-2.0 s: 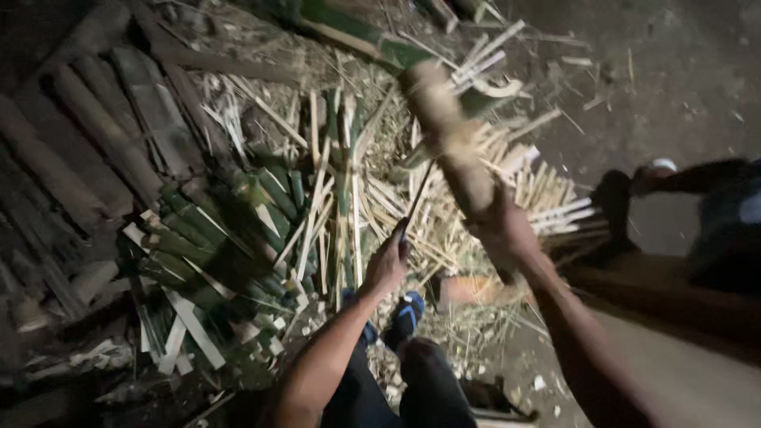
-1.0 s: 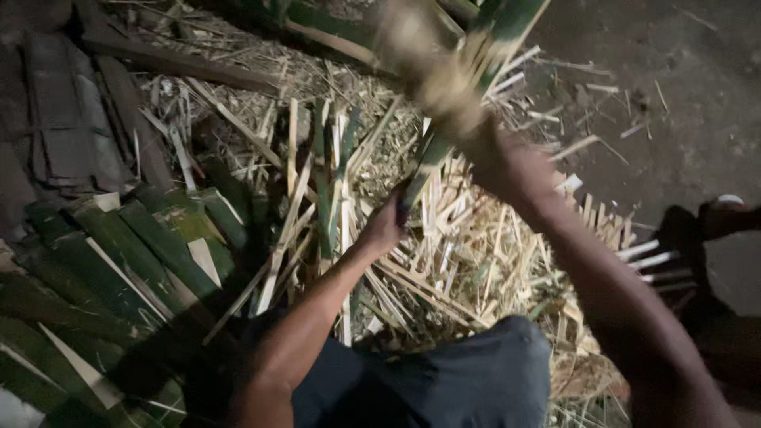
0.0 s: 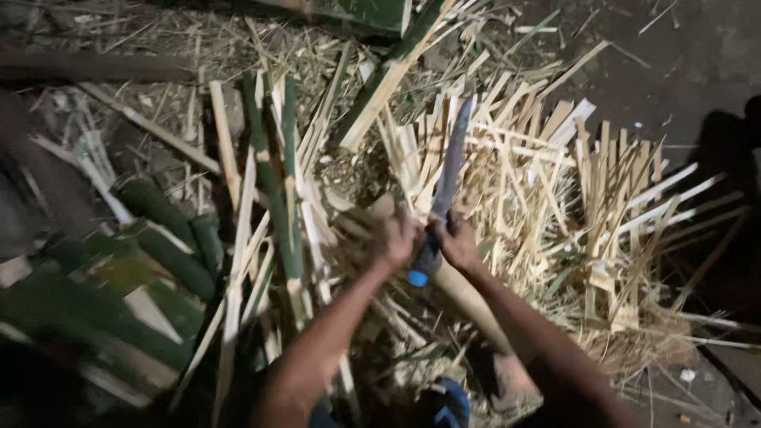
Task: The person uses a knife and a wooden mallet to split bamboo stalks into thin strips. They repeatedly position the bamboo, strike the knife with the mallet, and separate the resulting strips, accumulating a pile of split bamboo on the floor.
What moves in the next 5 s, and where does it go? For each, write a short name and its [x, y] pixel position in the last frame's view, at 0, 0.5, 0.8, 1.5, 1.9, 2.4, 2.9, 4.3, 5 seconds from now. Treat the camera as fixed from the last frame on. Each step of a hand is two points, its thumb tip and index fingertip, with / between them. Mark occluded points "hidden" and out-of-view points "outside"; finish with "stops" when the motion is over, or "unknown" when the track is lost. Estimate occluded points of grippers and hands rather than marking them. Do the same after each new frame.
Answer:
knife with blue handle: [445, 190] [449, 193] [445, 198] [509, 154] [473, 102] [443, 124] [480, 99] outside outside
green bamboo slat: [392, 69] [420, 38] [440, 68] [412, 160] [470, 115] [269, 43] [232, 43] [459, 34] [494, 24]
left hand: [407, 213]/[405, 212] [375, 141]/[349, 114] [392, 170]/[381, 168] [363, 227]/[366, 200] [400, 270]/[375, 221] [254, 18]/outside outside [498, 24]/outside outside
right hand: [430, 219]/[433, 217] [431, 219]/[442, 216] [430, 219]/[428, 221] [477, 182]/[485, 173] [446, 144]/[449, 133] [427, 180]/[437, 158] [481, 254]/[482, 203] [689, 243]/outside [723, 226]/outside

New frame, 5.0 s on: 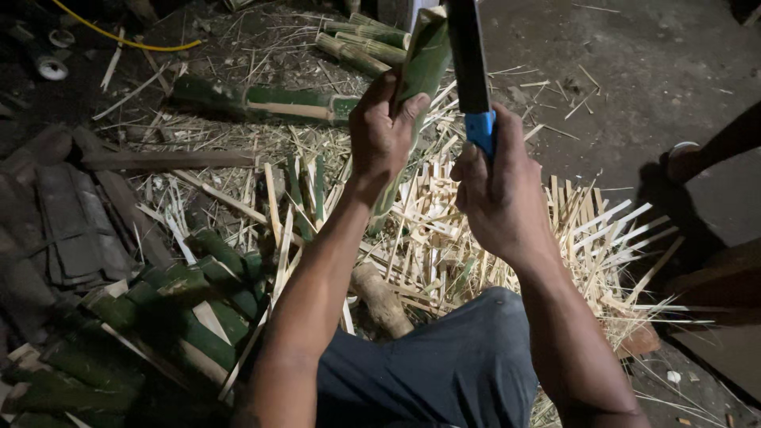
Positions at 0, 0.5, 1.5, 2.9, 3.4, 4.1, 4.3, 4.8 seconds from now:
knife with blue handle: [471, 77] [465, 78] [378, 158] [364, 222] [362, 240] [337, 281] [342, 279] [313, 149]
wooden mallet: [382, 302] [382, 302] [389, 317] [359, 189] [371, 215] [339, 227] stops
green bamboo slat: [413, 107] [407, 105] [407, 128] [409, 130] [416, 144] [462, 186] [454, 165] [419, 133]
thin pale bamboo strip: hidden hidden hidden [392, 128] [391, 148] [343, 130] stops
left hand: [421, 92]/[418, 77] [419, 95]/[411, 71] [369, 191]/[365, 176] [358, 251]/[353, 242] [358, 268]/[355, 263] [344, 306]/[342, 309] [344, 310]/[342, 313] [326, 216]/[328, 203]
right hand: [472, 146]/[480, 112] [464, 157]/[471, 129] [429, 258]/[432, 254] [397, 233]/[404, 195] [413, 248]/[411, 224] [418, 200]/[429, 197] [399, 188]/[426, 173] [376, 178]/[425, 133]

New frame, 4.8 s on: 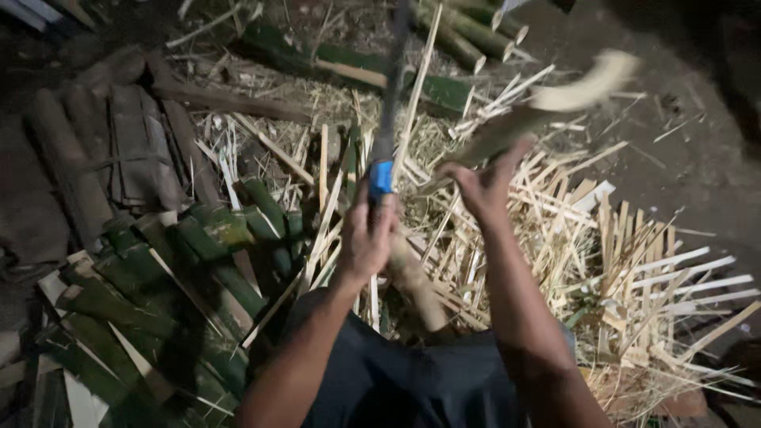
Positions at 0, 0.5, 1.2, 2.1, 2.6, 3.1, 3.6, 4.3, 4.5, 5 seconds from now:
knife with blue handle: [389, 119] [420, 165] [377, 21] outside [434, 8] [424, 16] [423, 20] outside outside outside
green bamboo slat: [517, 125] [433, 51] outside [374, 21] [387, 4] [384, 21] [386, 35] outside outside outside
left hand: [388, 202]/[391, 186] [412, 252]/[398, 189] [360, 148]/[355, 102] [370, 47]/outside outside [400, 14]/outside [400, 36]/[399, 19] [455, 141]/[447, 112] [434, 94]/[424, 103] outside
right hand: [449, 166]/[523, 126] [459, 28]/outside outside outside [451, 85]/[456, 66] [438, 90]/[446, 71] [437, 93]/[444, 74] [443, 24]/[453, 13] [463, 42]/[463, 25] [424, 271]/[438, 262]

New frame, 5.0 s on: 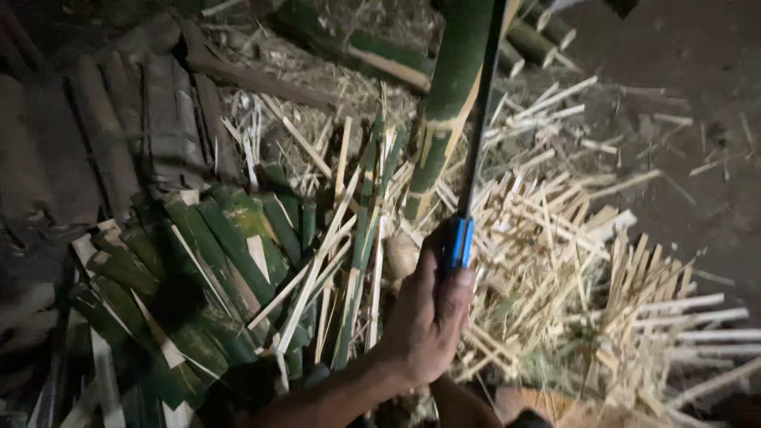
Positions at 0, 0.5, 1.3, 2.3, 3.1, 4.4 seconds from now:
knife with blue handle: [477, 149] [460, 144] [432, 266] [453, 233] [435, 255] [426, 277]
wooden mallet: [404, 264] [442, 352] [470, 224] [500, 199] [502, 249] [482, 340]
green bamboo slat: [454, 89] [455, 96] [480, 174] [522, 155] [551, 149] [617, 213]
left hand: [466, 276]/[465, 240] [446, 266]/[451, 285] [417, 305]/[415, 291] [444, 248]/[436, 237] [420, 282]/[415, 266] [426, 312]/[418, 291]
right hand: [438, 351]/[450, 341] [476, 372]/[498, 368] [518, 290]/[543, 235] [548, 243]/[578, 219] [506, 293]/[545, 258] [591, 270]/[613, 250]

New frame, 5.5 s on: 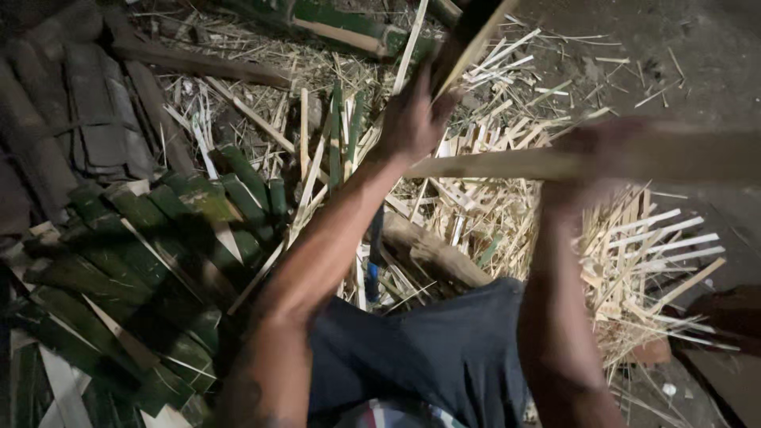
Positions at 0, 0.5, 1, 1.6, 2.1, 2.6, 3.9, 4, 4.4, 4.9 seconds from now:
knife with blue handle: [376, 244] [376, 244] [376, 244] [384, 206] [663, 273] hidden hidden hidden hidden [589, 353]
green bamboo slat: [452, 65] [355, 70] [429, 46] [408, 26] [418, 34] [466, 109] [487, 94] [487, 78] [507, 79] [469, 152]
long split bamboo strip: [571, 160] [543, 123] [451, 181] [451, 181] [451, 181] [451, 181] [451, 181] [451, 181] [451, 181] hidden
left hand: [457, 85]/[439, 38] [365, 100]/[338, 80] [416, 127]/[391, 99] [413, 95]/[392, 77] [443, 68]/[427, 34] [477, 124]/[478, 90] [473, 113]/[471, 81] [468, 109]/[464, 80] [438, 100]/[406, 32] [424, 84]/[423, 34]
right hand: [596, 128]/[618, 110] [562, 90]/[584, 77] [440, 195]/[441, 197] [390, 242]/[396, 239] [512, 218]/[512, 189] [553, 209]/[590, 132] [620, 111]/[652, 86] [633, 104]/[648, 75] [612, 92]/[642, 72] [476, 210]/[484, 209]

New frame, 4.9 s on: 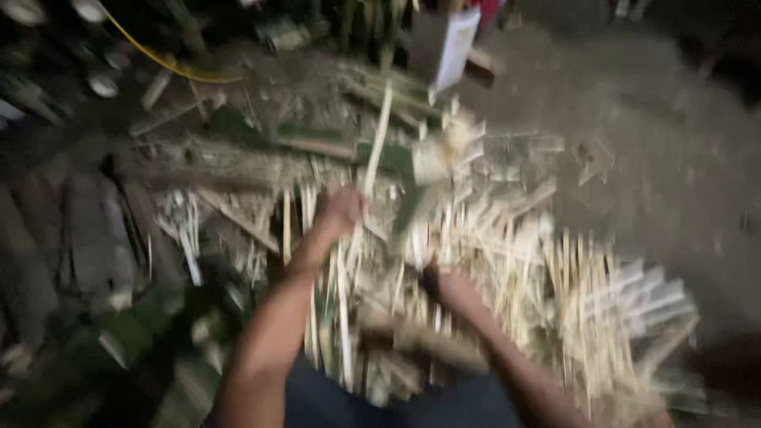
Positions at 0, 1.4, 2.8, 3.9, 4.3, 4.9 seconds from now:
knife with blue handle: [424, 271] [414, 235] [504, 286] [566, 340] [563, 345] [527, 366]
green bamboo slat: [422, 184] [384, 148] [336, 188] [516, 324] [522, 339] [477, 324]
pale split bamboo strip: hidden [408, 126] [304, 310] stops
left hand: [375, 135]/[368, 99] [413, 185]/[410, 179] [354, 210]/[341, 213] [499, 268]/[500, 244] [498, 266]/[497, 237] [480, 291]/[468, 266]
right hand: [435, 231]/[445, 231] [409, 263]/[415, 262] [506, 343]/[521, 343] [567, 363]/[575, 359] [572, 408]/[574, 398] [547, 417]/[548, 398]

